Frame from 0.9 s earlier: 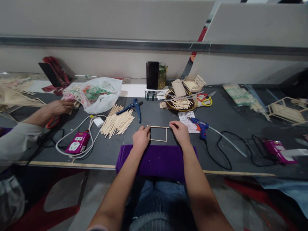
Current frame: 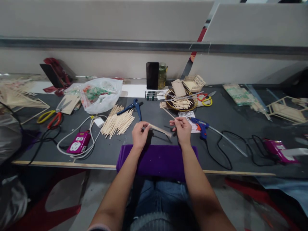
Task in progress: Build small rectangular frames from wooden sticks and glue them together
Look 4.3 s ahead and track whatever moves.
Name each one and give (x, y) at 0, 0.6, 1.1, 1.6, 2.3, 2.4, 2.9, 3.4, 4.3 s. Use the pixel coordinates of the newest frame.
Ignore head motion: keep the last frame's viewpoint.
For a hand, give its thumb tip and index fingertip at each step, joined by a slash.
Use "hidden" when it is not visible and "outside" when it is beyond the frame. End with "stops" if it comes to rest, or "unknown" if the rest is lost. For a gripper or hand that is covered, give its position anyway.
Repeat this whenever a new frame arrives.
rectangular wooden stick frame: (160, 132) (157, 138) (159, 131) (156, 128) stops
thin wooden stick: (170, 114) (168, 121) (171, 118) (158, 133) stops
left hand: (149, 126)/(150, 125) (143, 137)/(146, 132) (153, 136)/(154, 136) (148, 135)/(149, 131) (147, 135)/(149, 134) (147, 135)/(149, 134) (145, 136)/(148, 132) stops
right hand: (175, 120)/(175, 120) (175, 125)/(176, 127) (179, 124)/(179, 124) (169, 134)/(168, 135) (169, 130)/(165, 131) (170, 131)/(166, 130) (169, 134)/(166, 133) stops

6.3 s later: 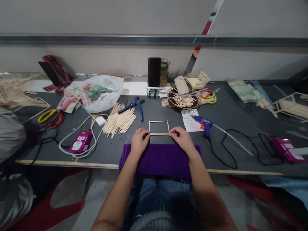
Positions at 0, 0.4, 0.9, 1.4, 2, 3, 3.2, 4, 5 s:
thin wooden stick: hidden hidden hidden hidden (130, 125) (159, 132) stops
left hand: (148, 135)/(151, 133) (126, 128)/(127, 127) (126, 128)/(128, 130) (129, 128)/(129, 130) (127, 124)/(128, 126) (146, 133)/(147, 133) stops
right hand: (171, 134)/(170, 134) (174, 131)/(172, 131) (167, 133)/(164, 134) (173, 129)/(170, 128) (176, 126)/(173, 126) (172, 129)/(168, 130) (171, 129)/(167, 130) (173, 134)/(170, 134) (172, 134)/(171, 135)

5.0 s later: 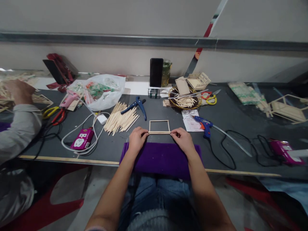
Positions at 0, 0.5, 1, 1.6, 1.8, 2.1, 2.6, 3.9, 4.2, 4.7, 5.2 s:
thin wooden stick: (159, 133) (160, 134) (159, 134) (160, 134) (160, 134) (159, 134) (159, 135) (159, 121) stops
thin wooden stick: (159, 132) (160, 132) (159, 133) (160, 133) (160, 133) (159, 132) (159, 133) (159, 126) stops
left hand: (148, 133)/(149, 132) (148, 133)/(149, 132) (147, 133)/(149, 133) (147, 133)/(149, 133) (147, 133)/(149, 133) (148, 133)/(149, 131) (148, 133)/(149, 133) (148, 123)/(150, 122) stops
right hand: (172, 133)/(171, 135) (173, 134)/(170, 133) (171, 133)/(170, 134) (170, 133)/(170, 134) (170, 133)/(169, 134) (171, 134)/(170, 134) (171, 133)/(170, 134) (170, 121)/(169, 123) stops

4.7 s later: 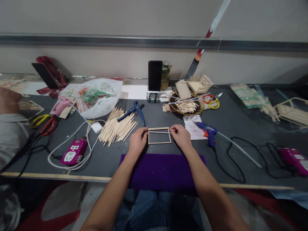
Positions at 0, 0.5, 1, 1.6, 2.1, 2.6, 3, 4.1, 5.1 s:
thin wooden stick: hidden hidden hidden hidden hidden hidden hidden (131, 133) (158, 131)
left hand: (146, 133)/(149, 129) (146, 132)/(149, 129) (145, 132)/(148, 129) (142, 130)/(144, 128) (143, 131)/(146, 129) (144, 131)/(146, 130) (144, 132)/(148, 130) (129, 134)/(129, 136) (145, 132)/(146, 133)
right hand: (171, 129)/(170, 131) (171, 128)/(170, 130) (172, 128)/(170, 129) (165, 131)/(162, 129) (164, 128)/(162, 129) (164, 127)/(162, 127) (168, 127)/(166, 124) (173, 126)/(171, 126) (169, 129)/(165, 130)

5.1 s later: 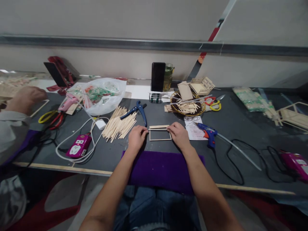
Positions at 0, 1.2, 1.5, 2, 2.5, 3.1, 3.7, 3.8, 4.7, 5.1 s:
rectangular wooden stick frame: (160, 133) (160, 133) (160, 133) (160, 133) (160, 133) (160, 134) (160, 134) (160, 135) (154, 115) (154, 116)
thin wooden stick: (160, 126) (160, 126) (160, 125) (160, 125) (159, 125) (161, 126) (129, 121) (129, 121) (124, 127) (114, 125)
thin wooden stick: (160, 127) (160, 127) (160, 127) (160, 127) (159, 127) (161, 126) (130, 121) (130, 121) (125, 127) (115, 125)
thin wooden stick: (158, 130) (160, 128) (160, 128) (160, 128) (159, 128) (161, 128) (131, 121) (131, 121) (127, 127) (116, 125)
left hand: (146, 130)/(147, 131) (149, 128)/(149, 130) (149, 128)/(149, 130) (148, 128)/(149, 130) (148, 129)/(149, 130) (158, 129)/(159, 124) (134, 122)/(136, 126) (134, 123)/(136, 126) (129, 124)/(131, 125) (120, 128)/(119, 133)
right hand: (169, 129)/(166, 130) (172, 126)/(170, 128) (171, 126)/(169, 126) (171, 126)/(169, 125) (171, 126)/(168, 124) (172, 126)/(169, 126) (167, 127)/(165, 128) (168, 127)/(166, 128) (162, 119)/(160, 120) (163, 122)/(162, 121)

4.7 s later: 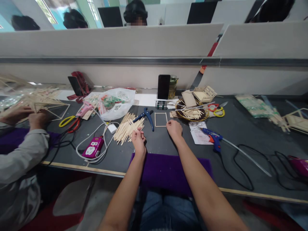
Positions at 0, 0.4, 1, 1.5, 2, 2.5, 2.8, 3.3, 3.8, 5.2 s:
thin wooden stick: (135, 130) (125, 128) (165, 130) (168, 129) (169, 129) (169, 128) (169, 129) (169, 129) (169, 129) (195, 108)
thin wooden stick: (136, 130) (126, 128) (166, 130) (169, 129) (169, 129) (170, 128) (170, 129) (169, 129) (169, 129) (196, 108)
thin wooden stick: (137, 130) (127, 128) (166, 131) (169, 130) (170, 129) (170, 129) (170, 129) (170, 130) (170, 130) (197, 108)
left hand: (139, 127)/(141, 129) (130, 131)/(130, 136) (154, 138)/(154, 140) (139, 140)/(142, 137) (136, 131)/(137, 132) (133, 131)/(133, 133) (135, 130)/(136, 131) (134, 131)/(135, 131) (136, 131)/(136, 133) (136, 133)/(136, 135)
right hand: (168, 123)/(167, 124) (170, 126)/(168, 126) (165, 125)/(163, 129) (167, 124)/(166, 129) (168, 124)/(167, 129) (167, 124)/(166, 129) (167, 125)/(166, 129) (167, 125)/(166, 129) (167, 125)/(166, 129) (191, 106)/(195, 101)

